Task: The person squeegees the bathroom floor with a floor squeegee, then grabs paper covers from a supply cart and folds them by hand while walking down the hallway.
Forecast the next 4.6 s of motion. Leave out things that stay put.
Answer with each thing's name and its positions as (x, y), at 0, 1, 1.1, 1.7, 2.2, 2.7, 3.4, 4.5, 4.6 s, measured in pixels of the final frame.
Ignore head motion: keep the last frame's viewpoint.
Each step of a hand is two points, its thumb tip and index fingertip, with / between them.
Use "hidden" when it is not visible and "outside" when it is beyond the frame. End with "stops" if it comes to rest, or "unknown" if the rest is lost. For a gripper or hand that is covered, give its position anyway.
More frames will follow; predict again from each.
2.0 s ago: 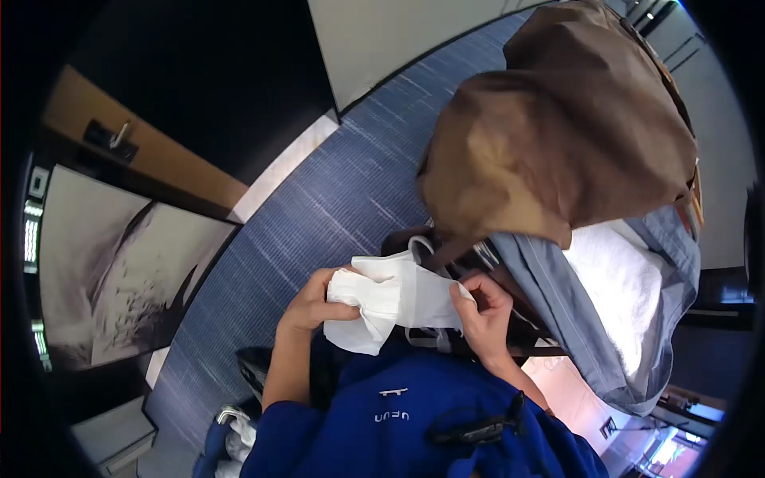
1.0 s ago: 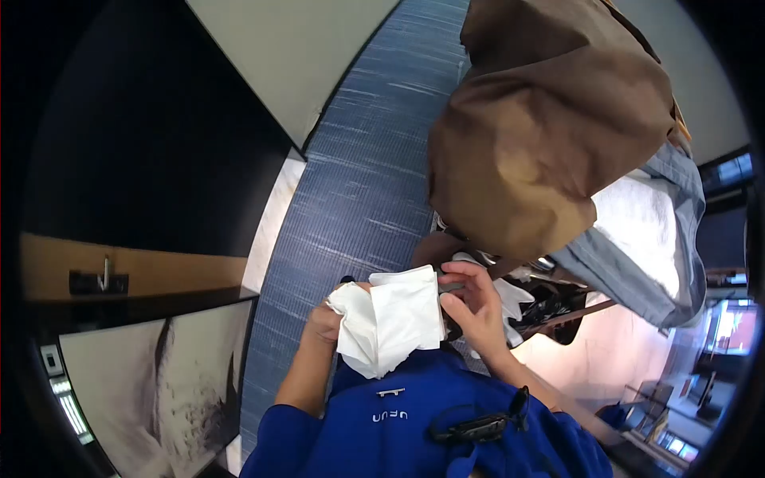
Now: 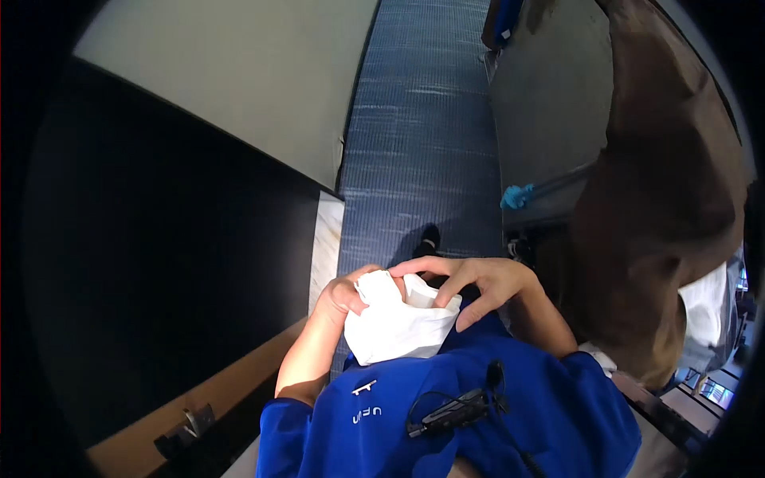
stack of white paper covers: (398, 319) outside outside outside outside outside outside outside outside
left hand: (354, 310)/(395, 299) outside outside outside outside outside outside outside outside
right hand: (461, 331)/(450, 322) outside outside outside outside outside outside outside outside

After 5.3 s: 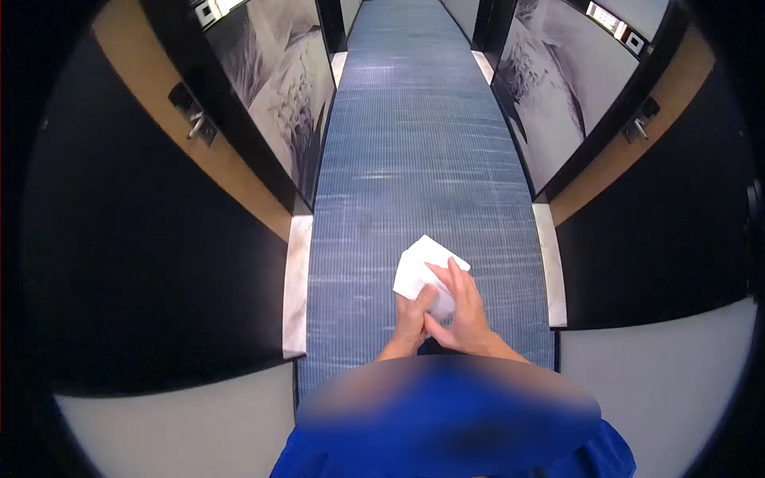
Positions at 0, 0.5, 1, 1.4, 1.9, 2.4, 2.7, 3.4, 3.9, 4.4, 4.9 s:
stack of white paper covers: (428, 272) (419, 62) (411, 11) outside outside outside outside outside outside outside outside
left hand: (435, 286)/(429, 262) (412, 64)/(424, 70) (409, 10)/(414, 15) outside outside outside outside outside outside outside outside
right hand: (430, 304)/(453, 255) (427, 64)/(421, 52) (409, 17)/(408, 9) outside outside outside outside outside outside outside outside

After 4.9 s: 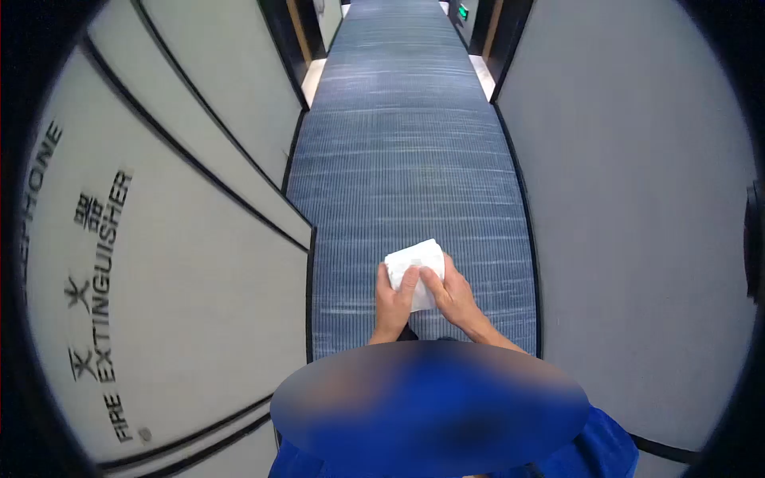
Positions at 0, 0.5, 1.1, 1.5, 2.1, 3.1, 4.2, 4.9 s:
stack of white paper covers: (415, 270) (385, 70) (379, 2) outside outside outside outside outside
left hand: (412, 270)/(403, 266) (371, 63)/(384, 67) outside/(379, 2) outside outside outside outside outside
right hand: (426, 274)/(430, 258) (433, 44)/(429, 48) (458, 66)/(459, 75) outside outside outside outside outside

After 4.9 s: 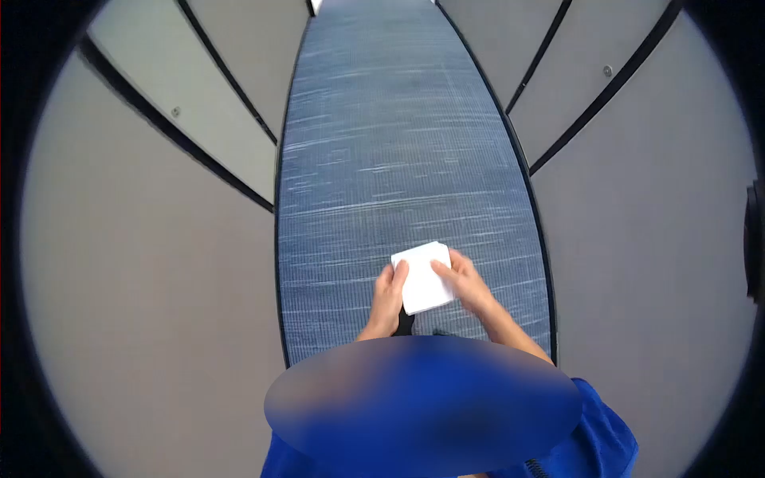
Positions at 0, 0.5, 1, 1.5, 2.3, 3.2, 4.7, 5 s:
stack of white paper covers: (423, 276) (418, 57) outside outside outside outside outside outside
left hand: (403, 265)/(412, 266) (402, 54)/(409, 64) outside outside outside outside outside outside
right hand: (436, 265)/(431, 259) (426, 50)/(427, 54) outside outside outside outside outside outside

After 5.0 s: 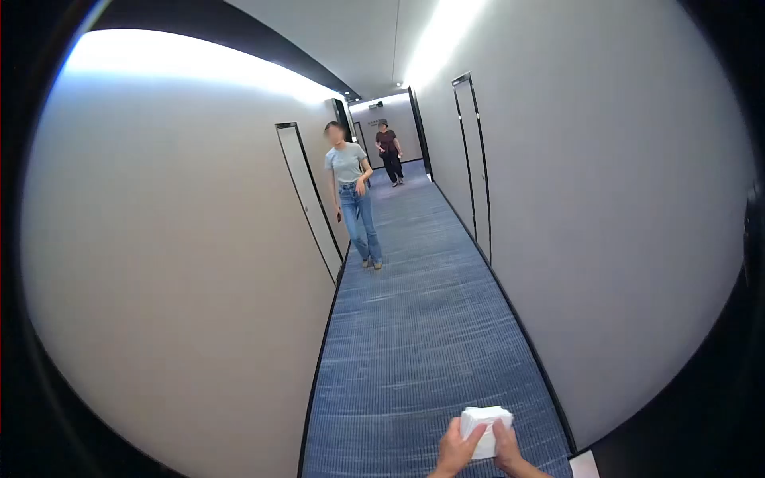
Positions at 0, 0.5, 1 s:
stack of white paper covers: (484, 429) (453, 240) (444, 185)
left hand: (479, 432)/(467, 425) (451, 235)/(446, 239) (442, 182)/(439, 186)
right hand: (497, 426)/(487, 424) (458, 237)/(457, 240) (447, 182)/(446, 186)

